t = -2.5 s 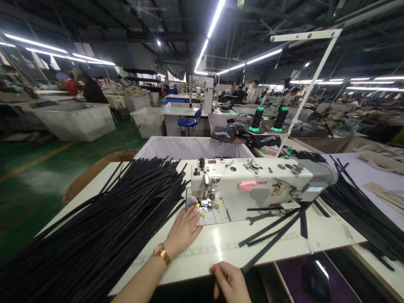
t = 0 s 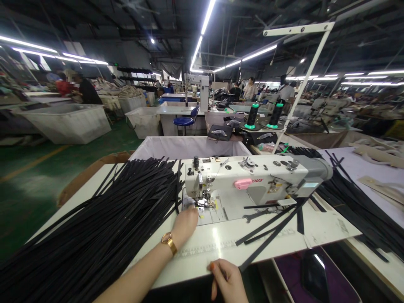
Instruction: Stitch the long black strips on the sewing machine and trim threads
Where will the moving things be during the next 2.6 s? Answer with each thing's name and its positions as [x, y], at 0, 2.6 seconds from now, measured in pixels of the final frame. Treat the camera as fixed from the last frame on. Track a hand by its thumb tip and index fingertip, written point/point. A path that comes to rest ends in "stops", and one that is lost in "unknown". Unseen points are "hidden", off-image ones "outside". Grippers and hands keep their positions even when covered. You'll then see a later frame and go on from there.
left hand: [194, 213]/[197, 215] [192, 224]/[199, 216]

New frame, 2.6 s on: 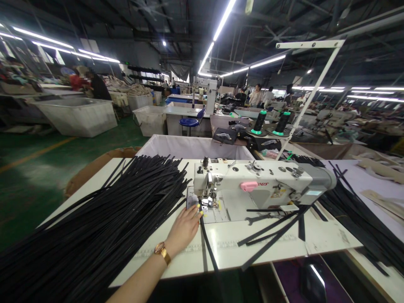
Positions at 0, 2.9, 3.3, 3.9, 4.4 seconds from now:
long black strip: [207, 242] [204, 248] [203, 248] [201, 248] [201, 237]
long black strip: [274, 239] [274, 239] [274, 239] [274, 239] [269, 249]

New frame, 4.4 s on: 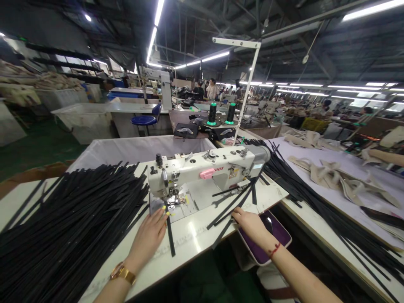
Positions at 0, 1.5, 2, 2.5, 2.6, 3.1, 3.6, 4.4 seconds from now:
long black strip: [231, 220] hidden hidden [170, 256] [171, 246] [168, 230] [166, 223] [167, 222]
left hand: [165, 225]/[169, 215] [163, 220]/[169, 212] [162, 219]/[169, 211] [159, 218]/[165, 209] [157, 217]/[163, 208] [160, 218]/[167, 210] stops

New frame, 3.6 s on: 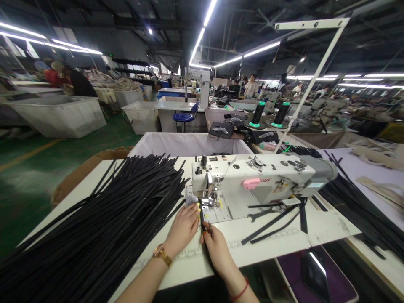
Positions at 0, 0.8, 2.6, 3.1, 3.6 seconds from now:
long black strip: [203, 227] [203, 226] hidden [203, 219] [177, 209]
small thread snips: [210, 229] [212, 228] hidden hidden [189, 217]

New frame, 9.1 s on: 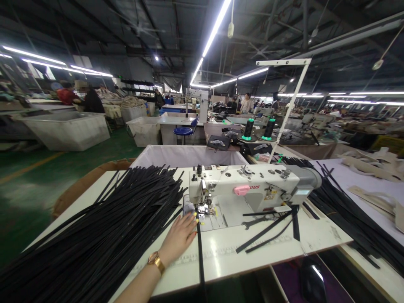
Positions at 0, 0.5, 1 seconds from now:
long black strip: [201, 257] [199, 242] [201, 256]

